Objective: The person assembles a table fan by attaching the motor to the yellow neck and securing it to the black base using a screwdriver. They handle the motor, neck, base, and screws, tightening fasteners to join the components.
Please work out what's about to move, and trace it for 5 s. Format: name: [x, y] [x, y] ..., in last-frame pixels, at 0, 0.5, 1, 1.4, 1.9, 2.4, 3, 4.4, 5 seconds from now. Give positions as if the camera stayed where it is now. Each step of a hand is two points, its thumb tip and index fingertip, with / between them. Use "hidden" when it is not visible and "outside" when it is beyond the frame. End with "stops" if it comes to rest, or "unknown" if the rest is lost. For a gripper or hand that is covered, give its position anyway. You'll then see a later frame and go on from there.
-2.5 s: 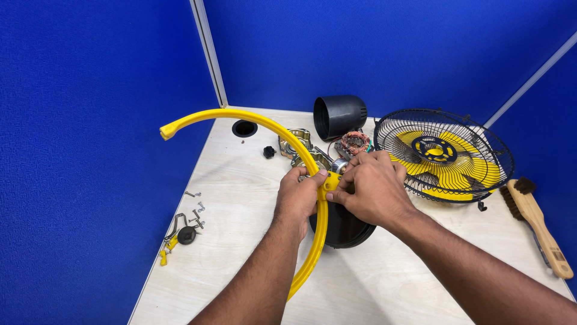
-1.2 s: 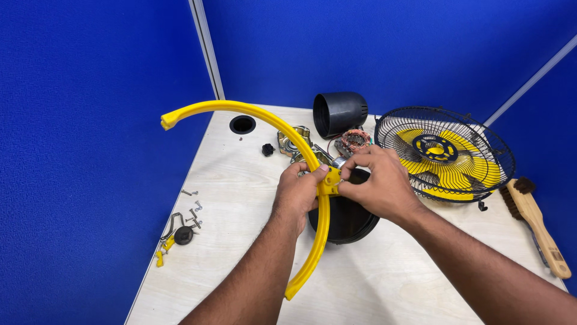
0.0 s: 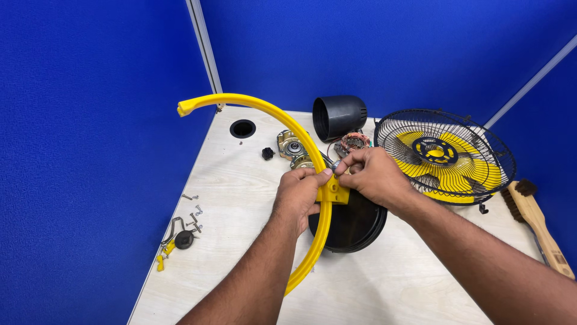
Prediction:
yellow curved fan neck: [311, 152] [311, 154] [301, 164] [304, 162] [302, 160] [305, 159] [285, 167] [266, 170] [266, 170]
round black base with yellow bracket: [348, 218] [349, 214] [344, 208] [347, 213] [346, 213] [350, 210] [335, 209] [321, 220] [321, 220]
left hand: [329, 170]/[328, 175] [326, 169]/[326, 174] [325, 170]/[318, 171] [331, 170]/[322, 171] [312, 158]/[313, 168] [315, 158]/[316, 165] [289, 157]/[305, 165] [180, 218]/[174, 203] [249, 182]/[242, 183]
right hand: [339, 181]/[342, 178] [336, 175]/[342, 178] [385, 152]/[384, 151] [343, 182]/[344, 170] [340, 181]/[341, 175] [341, 178]/[344, 173] [317, 183]/[307, 184] [293, 133]/[262, 169] [321, 144]/[317, 142]

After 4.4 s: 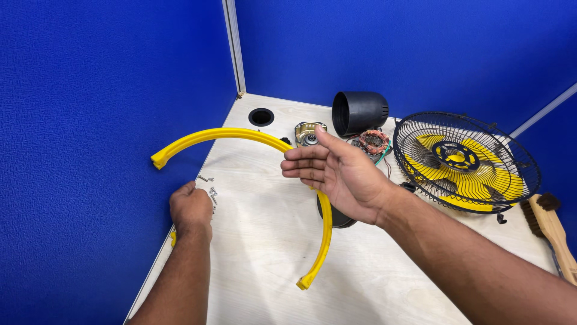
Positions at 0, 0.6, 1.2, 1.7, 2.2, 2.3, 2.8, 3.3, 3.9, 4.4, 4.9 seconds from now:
yellow curved fan neck: [287, 149] [287, 149] [324, 149] [332, 145] [333, 148] [332, 148] [330, 149] [331, 150] [331, 149] [318, 152] [324, 165]
round black base with yellow bracket: [339, 212] [339, 212] [359, 203] [364, 204] [366, 206] [365, 207] [364, 207] [363, 206] [367, 201] [346, 194] [349, 184]
small silver screw: hidden hidden hidden hidden hidden hidden hidden hidden [363, 161] [362, 155] [335, 146]
left hand: [199, 197]/[194, 182] [269, 169]/[262, 170] [338, 157]/[341, 164] [348, 161]/[339, 166] [351, 166]/[344, 171] [350, 164]/[342, 169] [346, 164]/[341, 169] [348, 162]/[344, 167] [347, 157]/[347, 164] [326, 155]/[333, 163] [327, 147]/[329, 145]
right hand: [321, 123]/[285, 156] [346, 138]/[342, 135] [358, 171]/[356, 164] [359, 174]/[366, 168] [362, 178]/[362, 171] [365, 175]/[365, 168] [358, 173]/[365, 173] [363, 181]/[366, 172] [372, 164]/[377, 156] [366, 158]/[366, 158] [344, 149]/[345, 147]

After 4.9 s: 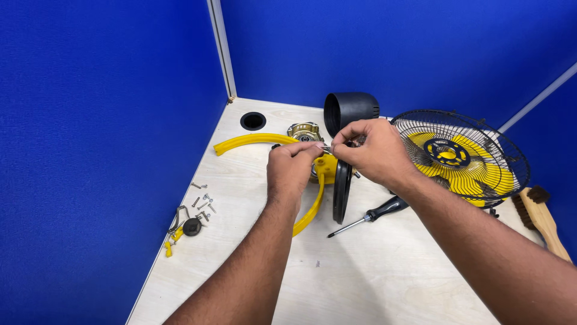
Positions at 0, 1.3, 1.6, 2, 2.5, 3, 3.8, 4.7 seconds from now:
yellow curved fan neck: [317, 167] [312, 160] [313, 159] [325, 146] [320, 146] [306, 153] [309, 157] [307, 167]
round black base with yellow bracket: [343, 185] [341, 178] [343, 178] [363, 179] [340, 193] [320, 200] [313, 212] [308, 215]
left hand: [320, 149]/[321, 146] [197, 183]/[204, 184] [305, 179]/[301, 186] [331, 182]/[321, 168] [325, 173]/[313, 151] [309, 183]/[300, 162] [320, 186]/[307, 161] [309, 189]/[305, 179]
right hand: [336, 150]/[337, 148] [362, 136]/[358, 134] [339, 153]/[351, 152] [384, 151]/[376, 153] [364, 182]/[352, 182] [350, 189]/[353, 181] [324, 213]/[331, 194] [321, 219]/[326, 197]

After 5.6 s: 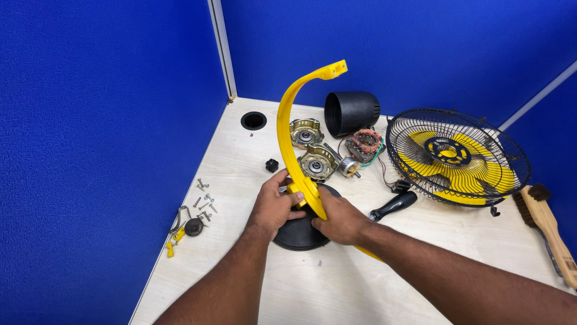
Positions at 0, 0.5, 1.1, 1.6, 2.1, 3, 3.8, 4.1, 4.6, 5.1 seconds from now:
yellow curved fan neck: [292, 165] [293, 166] [296, 168] [324, 154] [297, 158] [273, 150] stops
round black base with yellow bracket: [305, 221] [303, 221] [306, 225] [301, 213] [299, 211] [299, 211] [317, 192] [318, 190] [314, 212] [318, 219]
left hand: [301, 194]/[297, 174] [299, 195]/[305, 173] [307, 200]/[311, 177] [296, 190]/[302, 167] [292, 144]/[291, 152] [267, 140]/[248, 134] [304, 191]/[292, 159] [303, 198]/[289, 168] [290, 211]/[288, 189] [308, 185]/[311, 193]
right hand: [314, 223]/[320, 192] [320, 221]/[321, 203] [319, 223]/[323, 207] [323, 216]/[317, 192] [325, 179]/[315, 163] [342, 204]/[341, 177] [333, 208]/[338, 183] [326, 224]/[325, 197] [304, 257]/[295, 224] [328, 267]/[299, 240]

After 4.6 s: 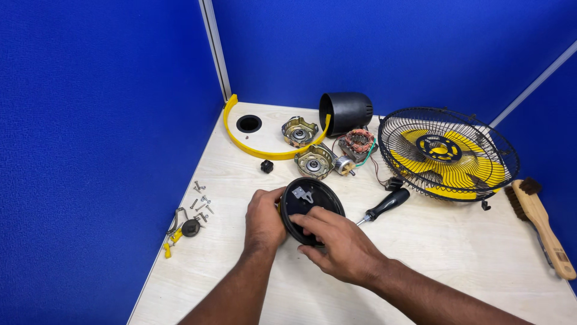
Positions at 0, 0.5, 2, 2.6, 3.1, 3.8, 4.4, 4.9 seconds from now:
black-handled screwdriver: [376, 211] [376, 211] [358, 188] [352, 195] [348, 181] [337, 176] [328, 157] [332, 156]
left hand: [289, 210]/[286, 188] [305, 184]/[309, 191] [305, 201]/[296, 184] [305, 198]/[298, 183] [307, 200]/[299, 182] [310, 203]/[297, 186] stops
right hand: [302, 253]/[293, 221] [326, 263]/[298, 237] [366, 199]/[369, 180] [356, 207]/[356, 184] [347, 181]/[362, 170] [337, 177]/[349, 159] [340, 173]/[322, 154] [315, 165]/[324, 148]

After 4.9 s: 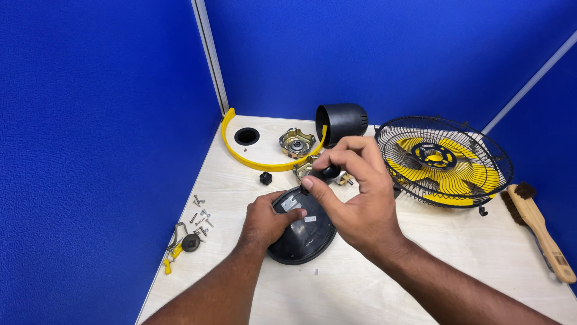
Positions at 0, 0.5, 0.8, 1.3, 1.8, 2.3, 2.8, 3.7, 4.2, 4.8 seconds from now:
round black base with yellow bracket: [301, 226] [301, 225] [301, 227] [304, 227] [311, 231] stops
black-handled screwdriver: [321, 175] [314, 175] [314, 180] [333, 181] [339, 180] [341, 178] [338, 176] [345, 186] [349, 191] [347, 208]
left hand: [306, 217]/[294, 200] [307, 216]/[295, 199] [308, 217]/[296, 200] [309, 217]/[297, 200] [317, 223]/[306, 205] stops
right hand: [309, 180]/[317, 164] [305, 190]/[310, 153] [321, 187]/[308, 156] [348, 185]/[336, 155] [362, 184]/[352, 152] [358, 177]/[356, 163] [355, 183]/[352, 151] [355, 185]/[362, 161] [353, 197]/[360, 166] [351, 218]/[350, 203]

